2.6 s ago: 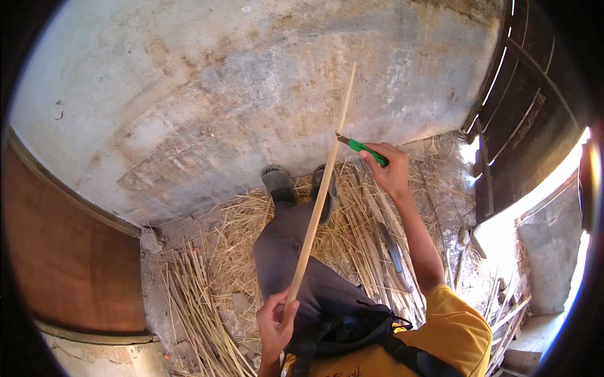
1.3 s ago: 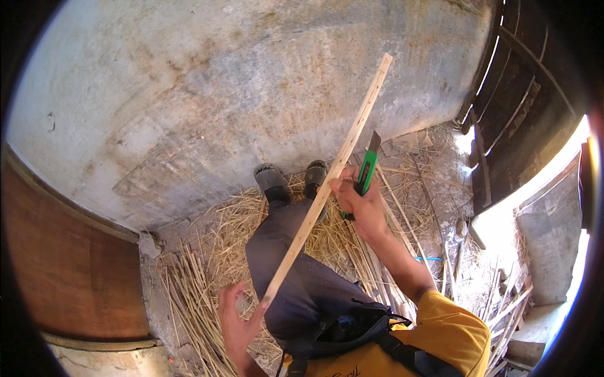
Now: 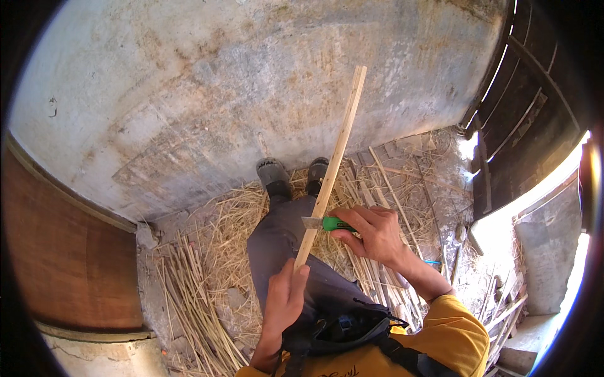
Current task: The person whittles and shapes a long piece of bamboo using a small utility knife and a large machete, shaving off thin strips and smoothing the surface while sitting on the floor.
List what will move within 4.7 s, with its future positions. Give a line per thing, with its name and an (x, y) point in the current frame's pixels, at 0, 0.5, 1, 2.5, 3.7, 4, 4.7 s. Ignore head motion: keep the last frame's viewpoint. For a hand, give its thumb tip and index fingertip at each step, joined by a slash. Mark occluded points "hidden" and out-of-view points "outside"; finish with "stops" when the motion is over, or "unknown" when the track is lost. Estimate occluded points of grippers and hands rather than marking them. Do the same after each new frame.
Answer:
long bamboo strip: (334, 165) (326, 174) (318, 172) (320, 171) (330, 184) (328, 189) (305, 200)
green utility knife: (333, 223) (332, 216) (325, 218) (371, 263) stops
large machete: (385, 244) (385, 244) (385, 244) (397, 252) (284, 210) (293, 194) (411, 159)
left hand: (305, 267)/(303, 275) (300, 269)/(297, 275) (298, 265)/(299, 274) (299, 260)/(299, 265) (307, 266)/(302, 273) (306, 267)/(299, 274) (289, 278)/(288, 281)
right hand: (329, 237)/(334, 214) (330, 227)/(335, 206) (320, 228)/(327, 217) (390, 271)/(394, 273) (350, 235)/(350, 222) (353, 227)/(353, 213) (407, 198)/(411, 201)

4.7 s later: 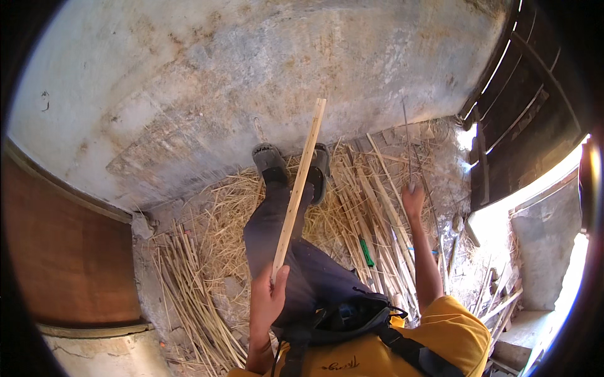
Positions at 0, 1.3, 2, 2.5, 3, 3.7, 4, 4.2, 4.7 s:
long bamboo strip: (298, 188) (309, 171) (340, 168) (328, 165) (332, 167) (327, 175) (330, 171) (337, 170) (339, 170)
green utility knife: (366, 253) (360, 250) (374, 243) (355, 221) (336, 220) (352, 203) (346, 204) (344, 209) (348, 209)
large machete: (408, 146) (403, 210) stops
left hand: (284, 269)/(283, 271) (289, 262)/(292, 270) (300, 257)/(309, 258) (298, 260)/(305, 258) (301, 263)/(305, 264) (296, 267)/(302, 267) (290, 266)/(300, 261) (292, 265)/(301, 260) (300, 271)/(303, 260)
right hand: (401, 186)/(405, 189) (363, 256)/(365, 254) (378, 249)/(380, 246) (356, 229)/(354, 212) (334, 233)/(332, 206) (348, 213)/(349, 194) (341, 217)/(344, 197) (339, 220)/(342, 201) (342, 219)/(346, 202)

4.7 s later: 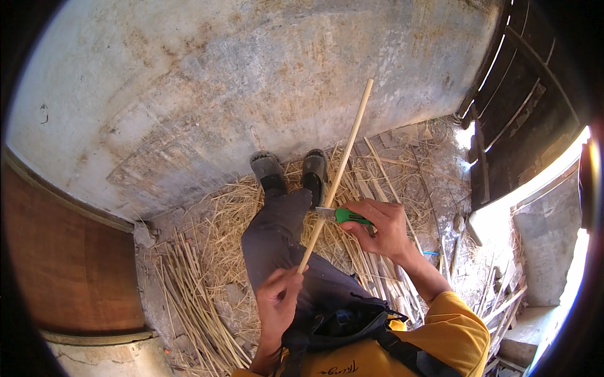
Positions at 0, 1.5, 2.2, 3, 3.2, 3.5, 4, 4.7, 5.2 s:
long bamboo strip: (338, 176) (301, 210) (323, 230) (323, 217) (321, 215) (320, 210) (317, 216) (312, 228) (314, 204)
green utility knife: (346, 216) (398, 134) (380, 177) (340, 233) (337, 236) (335, 235) (352, 196) (388, 135) (326, 236)
left hand: (300, 277)/(303, 266) (278, 293)/(276, 286) (304, 282)/(293, 269) (307, 264)/(299, 246) (308, 263)/(300, 245) (308, 264)/(299, 249) (304, 273)/(297, 258) (297, 286)/(291, 274) (298, 272)/(300, 262)
right hand: (342, 225)/(345, 208) (396, 132)/(393, 134) (358, 180)/(351, 166) (337, 241)/(340, 222) (332, 248)/(335, 228) (330, 246)/(334, 227) (344, 206)/(349, 188) (386, 142)/(383, 144) (323, 248)/(327, 230)

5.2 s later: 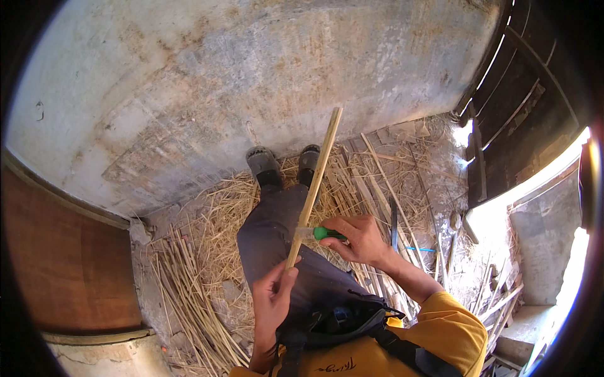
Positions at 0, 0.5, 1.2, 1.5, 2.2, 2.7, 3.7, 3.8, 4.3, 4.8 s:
long bamboo strip: (311, 200) (313, 202) (314, 215) (317, 228) (282, 253) (301, 256) (326, 183) stops
green utility knife: (323, 233) (326, 225) (345, 189) (388, 133) (395, 168) (385, 184) (319, 242) (323, 235) (319, 242) (327, 229)
left hand: (294, 270)/(297, 259) (296, 272)/(297, 260) (297, 278)/(296, 268) (294, 295)/(295, 287) (286, 263)/(279, 255) (301, 267)/(296, 256) (294, 263)/(305, 264) (294, 263)/(305, 264) (299, 263)/(305, 255) (299, 264)/(305, 258)
right hand: (320, 245)/(324, 227) (322, 236)/(327, 219) (340, 197)/(343, 185) (386, 139)/(383, 143) (391, 177)/(395, 165) (384, 188)/(389, 179) (318, 251)/(323, 233) (319, 247)/(325, 229) (318, 252)/(323, 234) (322, 241)/(327, 223)

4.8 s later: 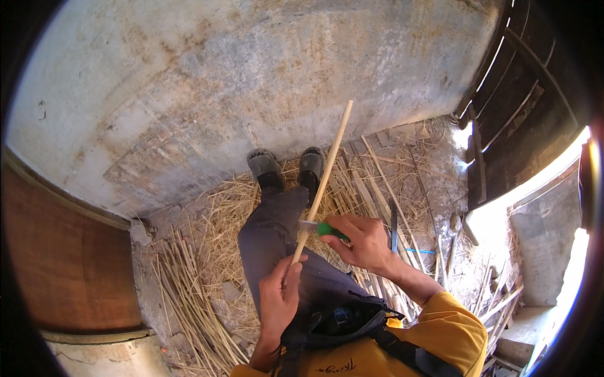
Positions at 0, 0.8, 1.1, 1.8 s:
long bamboo strip: (323, 186) (323, 191) (322, 192) (313, 209)
green utility knife: (327, 229) (329, 225) (329, 221) (341, 195)
left hand: (299, 263)/(305, 258) (299, 269)/(301, 258) (297, 270)/(299, 260) (291, 280)/(292, 272)
right hand: (321, 241)/(326, 224) (324, 237)/(329, 220) (325, 230)/(329, 215) (335, 203)/(340, 189)

